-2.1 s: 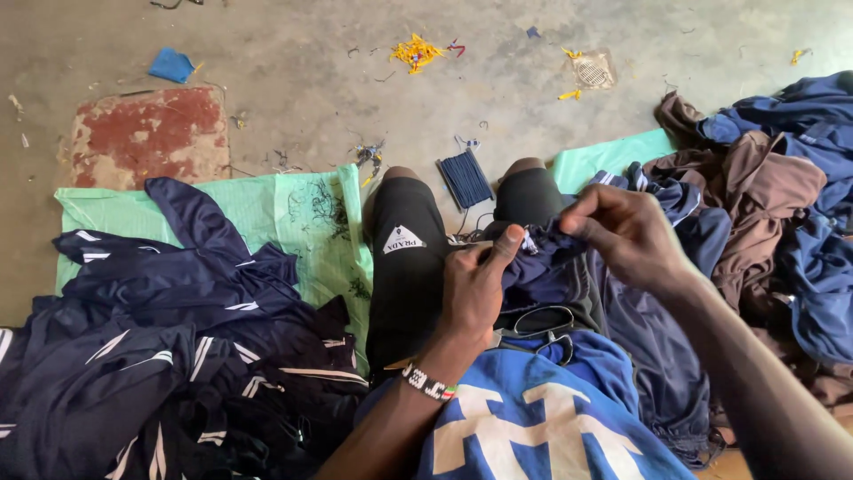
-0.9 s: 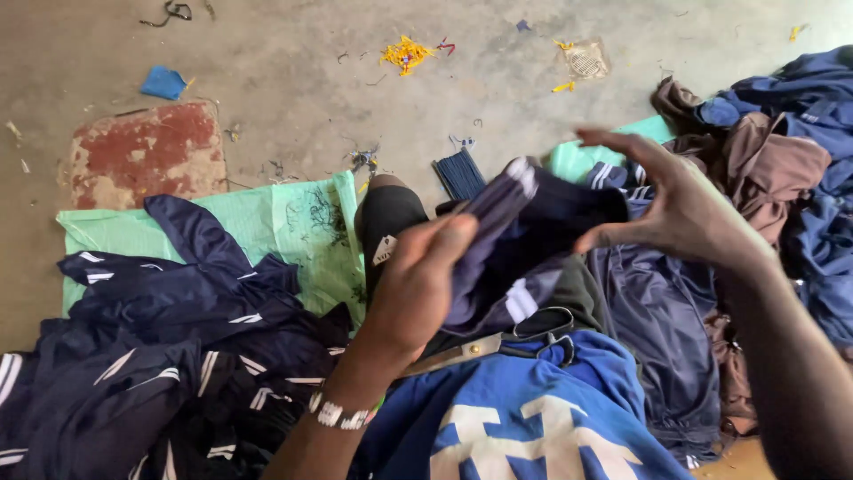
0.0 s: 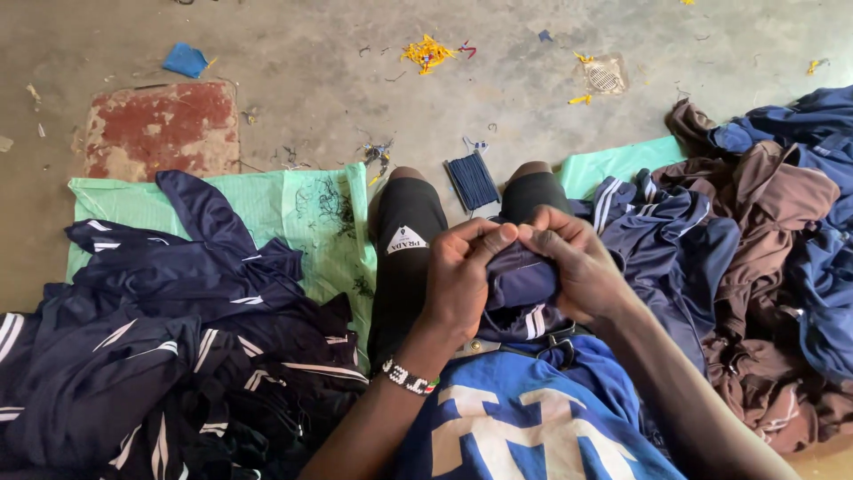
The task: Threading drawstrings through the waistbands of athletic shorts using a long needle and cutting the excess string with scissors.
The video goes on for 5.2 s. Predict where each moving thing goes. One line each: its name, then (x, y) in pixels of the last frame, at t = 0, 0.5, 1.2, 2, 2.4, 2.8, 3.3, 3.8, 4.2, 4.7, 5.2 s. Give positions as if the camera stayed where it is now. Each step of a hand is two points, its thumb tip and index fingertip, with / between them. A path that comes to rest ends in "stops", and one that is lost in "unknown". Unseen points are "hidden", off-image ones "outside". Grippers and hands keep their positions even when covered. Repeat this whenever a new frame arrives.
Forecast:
navy shorts with white stripes: (520, 287) (525, 296) (493, 274) (471, 302) (399, 273) (498, 243) (521, 277) (507, 268) (473, 257) (446, 213) (563, 261)
long metal needle: hidden hidden hidden (568, 202) (575, 193) (584, 183) (598, 166) (597, 168) hidden hidden hidden
blue drawstring cord: hidden hidden hidden (549, 213) (547, 231) (528, 231) (498, 230) (457, 230) hidden hidden hidden
left hand: (518, 224)/(518, 244) (542, 236)/(533, 255) (473, 192)/(478, 223) (467, 261)/(481, 281) (312, 218)/(327, 223) (543, 300)/(556, 257) (476, 251)/(486, 243) (442, 232)/(446, 250) (455, 222)/(438, 222) (261, 215)/(252, 198) (421, 230)/(419, 248)
right hand: (525, 230)/(536, 242) (540, 227)/(550, 241) (514, 194)/(488, 182) (605, 159)/(616, 176) (697, 190)/(686, 197) (523, 231)/(546, 221) (569, 228)/(608, 213) (557, 227)/(599, 215) (468, 212)/(501, 200) (616, 224)/(616, 205) (789, 237)/(805, 234)

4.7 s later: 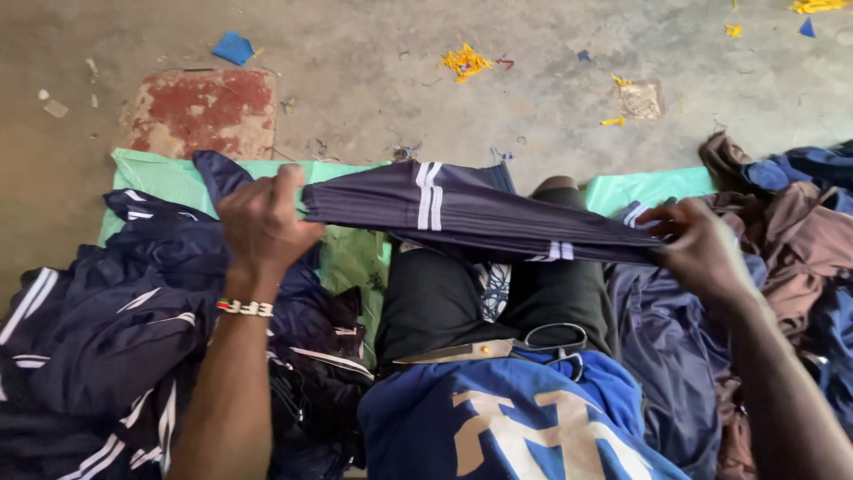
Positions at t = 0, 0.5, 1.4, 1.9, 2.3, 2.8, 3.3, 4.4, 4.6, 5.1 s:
navy shorts with white stripes: (480, 216) (600, 276) (534, 217) stops
large black-handled scissors: (489, 349) (489, 349) (485, 330) (482, 302) (441, 294) (481, 289) (444, 268) (492, 276) (479, 281) (484, 283)
long metal needle: hidden hidden (519, 309) (529, 277) (483, 264) (515, 275) (485, 251) (531, 263) (516, 265) (519, 264)
blue drawstring cord: hidden hidden (498, 255) (397, 284) (417, 280) (409, 263) (420, 262) (406, 275) (403, 278) (389, 299)
left hand: (301, 198)/(295, 181) (464, 229)/(457, 247) (503, 255)/(501, 251) (384, 284)/(392, 297) (412, 280)/(424, 294) (407, 290)/(417, 302) (415, 267)/(426, 276) (398, 262)/(417, 267) (399, 264)/(418, 270) (368, 272)/(372, 262)
right hand: (649, 246)/(651, 227) (835, 279)/(852, 278) (546, 360)/(533, 341) (543, 355)/(555, 321) (486, 354)/(498, 289) (523, 361)/(540, 309) (492, 341)/(502, 281) (516, 361)/(543, 299) stops

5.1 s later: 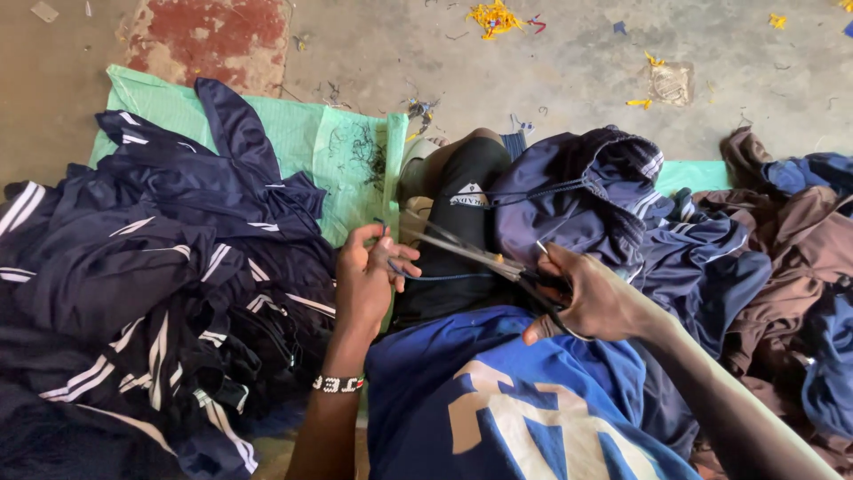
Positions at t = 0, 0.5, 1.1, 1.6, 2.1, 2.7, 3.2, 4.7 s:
navy shorts with white stripes: (576, 196) (576, 196) (576, 196) (559, 221) (674, 47) (678, 338) stops
large black-handled scissors: (501, 264) (473, 257) (494, 327) (500, 334) stops
long metal needle: (542, 248) (512, 241) (545, 284) hidden hidden hidden (562, 225) (520, 267)
blue drawstring cord: (403, 271) (422, 256) (425, 278) (473, 279) (494, 272) (514, 256) (534, 238) (528, 228)
left hand: (382, 241)/(387, 230) (423, 244)/(424, 250) (380, 249)/(380, 249) (460, 222)/(458, 225) (469, 235)/(470, 235) (518, 221)/(518, 211) (524, 236)/(527, 225) (534, 248)/(527, 245)
right hand: (524, 346)/(556, 287) (496, 336)/(529, 276) (553, 374)/(558, 319) (595, 178)/(621, 164) outside (826, 477)/(777, 458) (534, 253)/(514, 282) (545, 228)/(538, 232)

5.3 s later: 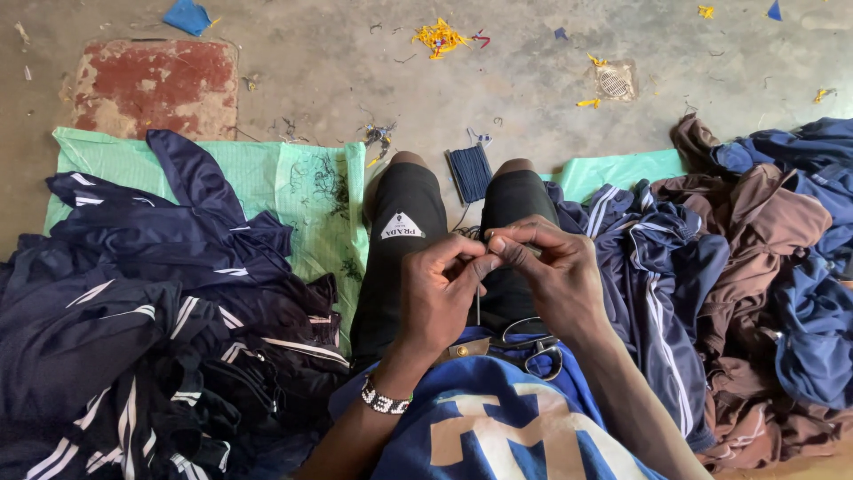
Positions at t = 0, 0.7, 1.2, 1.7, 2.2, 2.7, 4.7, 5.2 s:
long metal needle: (478, 293) (485, 264) hidden hidden hidden hidden hidden hidden
blue drawstring cord: (485, 245) (490, 244) (509, 221) (418, 276) (428, 287) (424, 301) hidden hidden
left hand: (497, 257)/(491, 260) (500, 255)/(494, 257) (463, 254)/(463, 245) (424, 293)/(421, 280) (415, 305)/(407, 298) (413, 315)/(399, 312) outside (316, 341)/(308, 337)
right hand: (493, 242)/(489, 243) (502, 240)/(497, 238) (581, 194)/(559, 191) (422, 277)/(424, 282) (443, 271)/(445, 289) (445, 288)/(449, 298) unknown

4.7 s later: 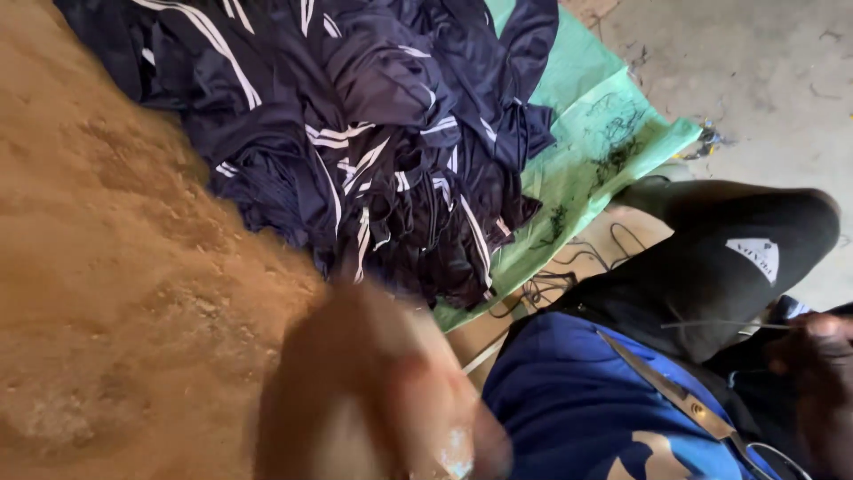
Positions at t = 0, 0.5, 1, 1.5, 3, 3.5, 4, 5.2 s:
navy shorts with white stripes: hidden (448, 239) (467, 198) outside (834, 401) outside outside outside
left hand: (324, 248)/(395, 321) (481, 255)/(477, 245) (485, 212)/(469, 210) outside (828, 308)/(821, 291) outside (826, 417)/outside outside

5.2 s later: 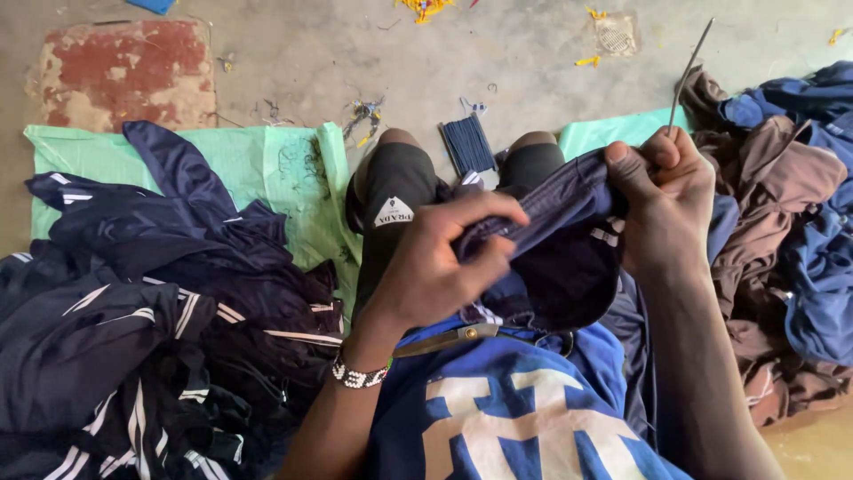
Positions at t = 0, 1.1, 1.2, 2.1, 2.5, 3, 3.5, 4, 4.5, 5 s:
navy shorts with white stripes: (553, 247) (546, 271) (552, 271) (549, 267) (543, 273) (534, 237) (531, 244) (534, 240) (501, 252) (509, 257)
long metal needle: (688, 77) (596, 210) (601, 204) (587, 201) hidden hidden hidden hidden hidden hidden
left hand: (492, 245)/(519, 218) (534, 251)/(568, 220) (545, 253)/(588, 222) (524, 202)/(535, 184) (520, 211)/(525, 202) (491, 214)/(510, 186) (526, 193)/(483, 222) (475, 156)/(483, 190) (492, 211)/(484, 200) (498, 216)/(494, 206)
right hand: (616, 151)/(668, 170) (560, 228)/(615, 211) (566, 236)/(594, 200) (527, 208)/(537, 176) (520, 209)/(528, 183) (553, 176)/(571, 183) (587, 164)/(542, 193) (596, 203)/(607, 176) (528, 210)/(542, 222) (545, 188)/(548, 187)

